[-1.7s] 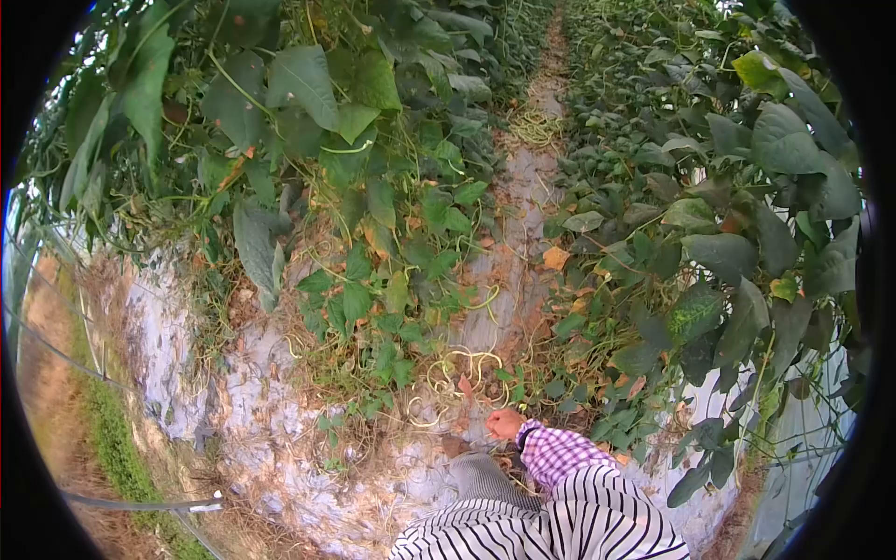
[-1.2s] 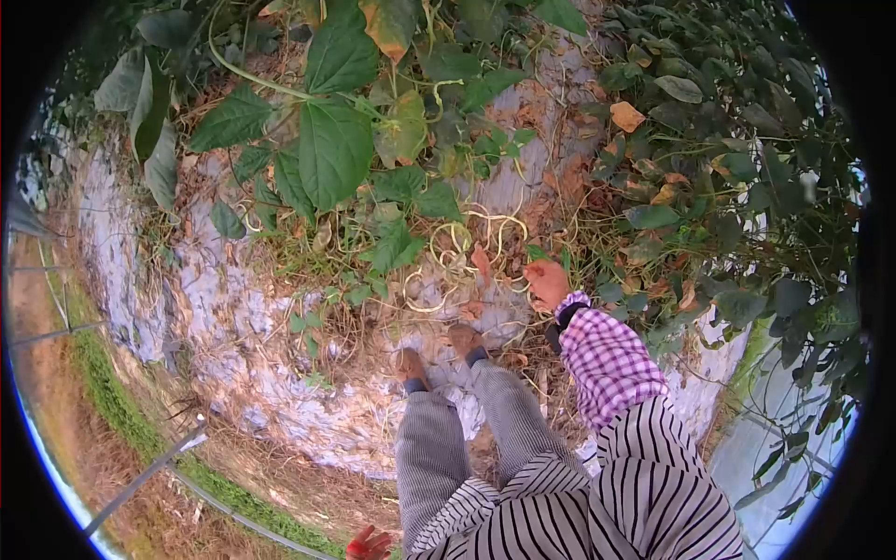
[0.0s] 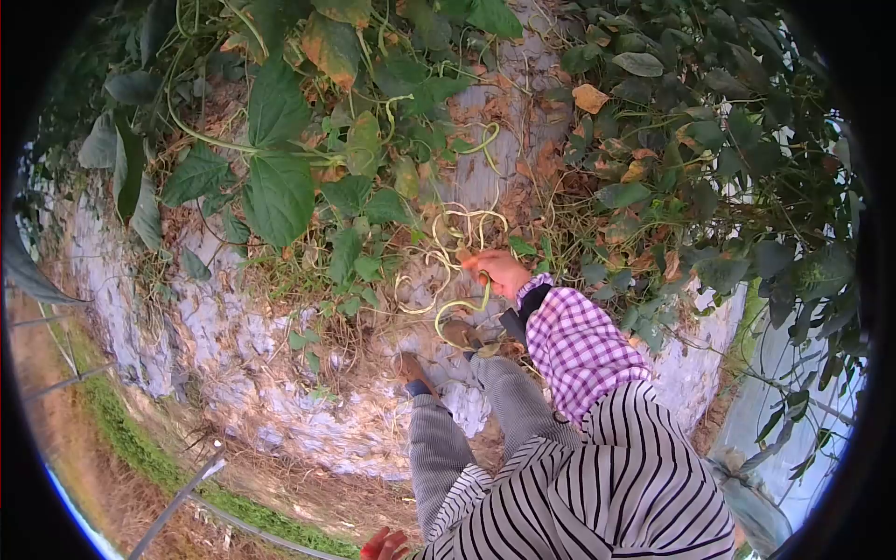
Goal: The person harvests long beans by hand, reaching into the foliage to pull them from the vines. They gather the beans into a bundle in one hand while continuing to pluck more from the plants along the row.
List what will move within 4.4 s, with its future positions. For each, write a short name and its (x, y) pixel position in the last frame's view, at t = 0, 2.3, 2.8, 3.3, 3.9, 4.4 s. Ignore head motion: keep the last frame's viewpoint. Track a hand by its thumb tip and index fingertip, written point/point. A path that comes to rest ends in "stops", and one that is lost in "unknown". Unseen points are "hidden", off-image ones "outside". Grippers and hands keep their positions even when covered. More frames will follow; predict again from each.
bundle of green long beans: (456, 307) hidden (252, 554) outside (176, 509) hidden

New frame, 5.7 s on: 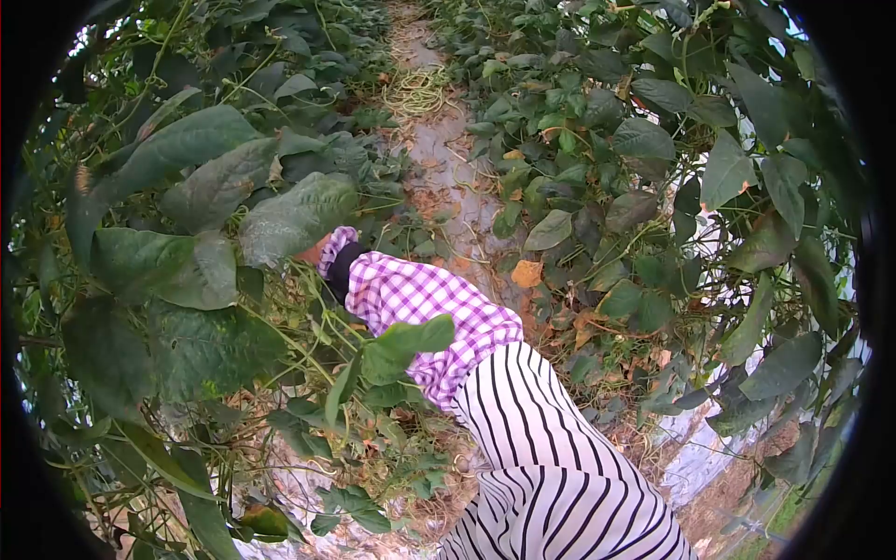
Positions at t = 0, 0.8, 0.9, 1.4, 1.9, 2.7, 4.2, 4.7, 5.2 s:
right hand: (272, 250)/(259, 238) (254, 301)/(245, 288) (249, 311)/(237, 299) (272, 301)/(264, 282) (384, 337)/(389, 336) (631, 462)/(633, 462) unknown

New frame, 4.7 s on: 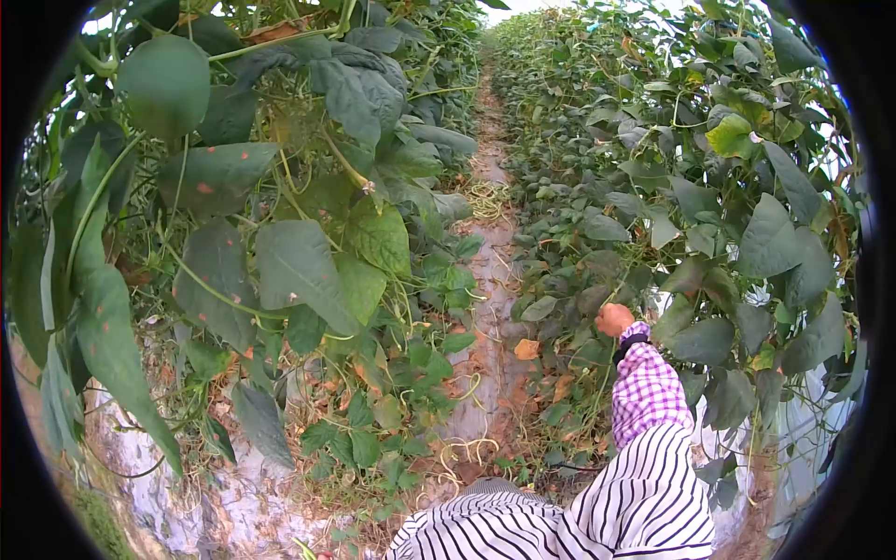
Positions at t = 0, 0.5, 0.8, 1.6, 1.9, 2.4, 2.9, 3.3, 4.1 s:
bundle of green long beans: hidden outside outside outside outside outside (126, 540) (95, 516) (93, 508)
green long bean: hidden (337, 533) outside hidden hidden hidden hidden hidden hidden
right hand: (598, 321)/(601, 323) (342, 540)/(349, 536) outside outside outside outside (152, 516)/(150, 512) (147, 441)/(148, 440) (103, 397)/(108, 394)

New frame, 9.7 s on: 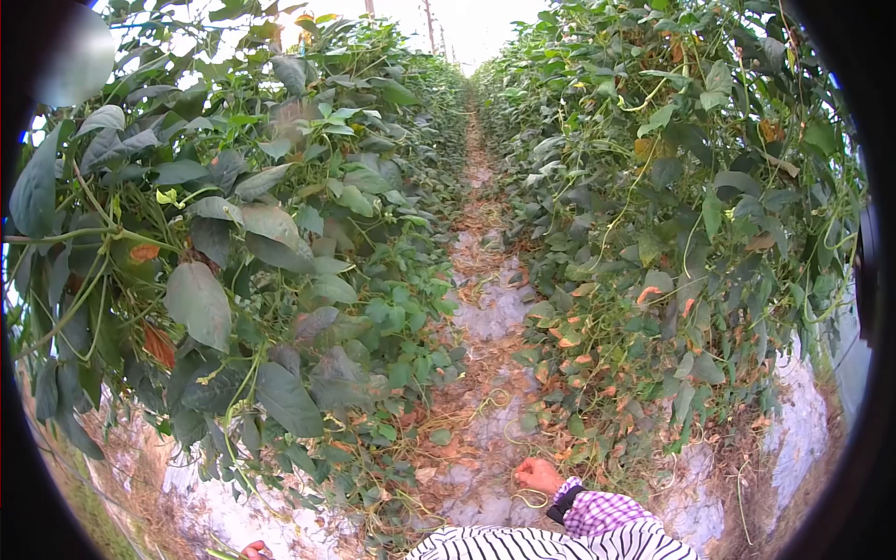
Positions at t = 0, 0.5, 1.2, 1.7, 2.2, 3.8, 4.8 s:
bundle of green long beans: (227, 554) (263, 559) outside outside (362, 556) (423, 478) (449, 449)

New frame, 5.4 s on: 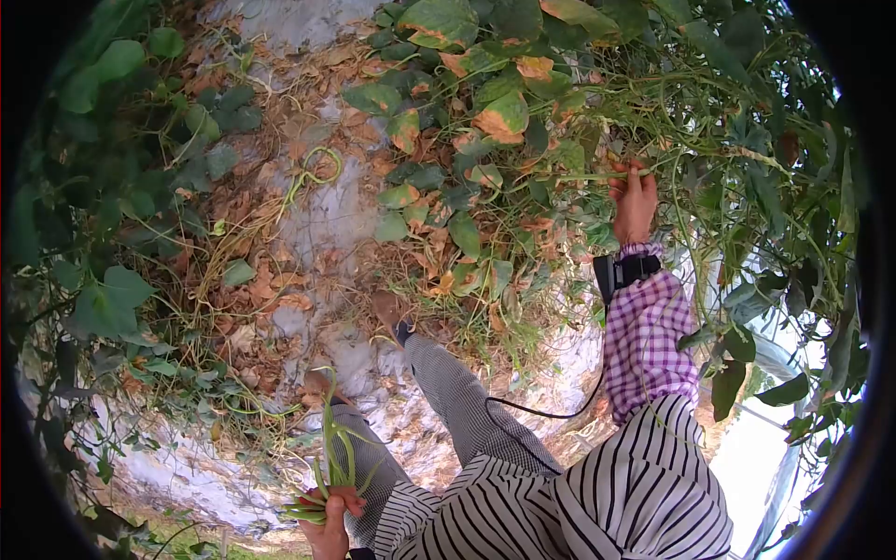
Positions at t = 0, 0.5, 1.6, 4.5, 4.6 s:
bundle of green long beans: (333, 483) (317, 485) (344, 426) hidden hidden
green long bean: (595, 176) (479, 255) hidden hidden hidden
left hand: (335, 495)/(349, 502) (319, 495)/(335, 502) (359, 454)/(356, 454) unknown
right hand: (635, 166)/(631, 161) (503, 281)/(496, 273) (483, 204)/(484, 203) (481, 428)/(479, 398) (464, 500)/(452, 440)

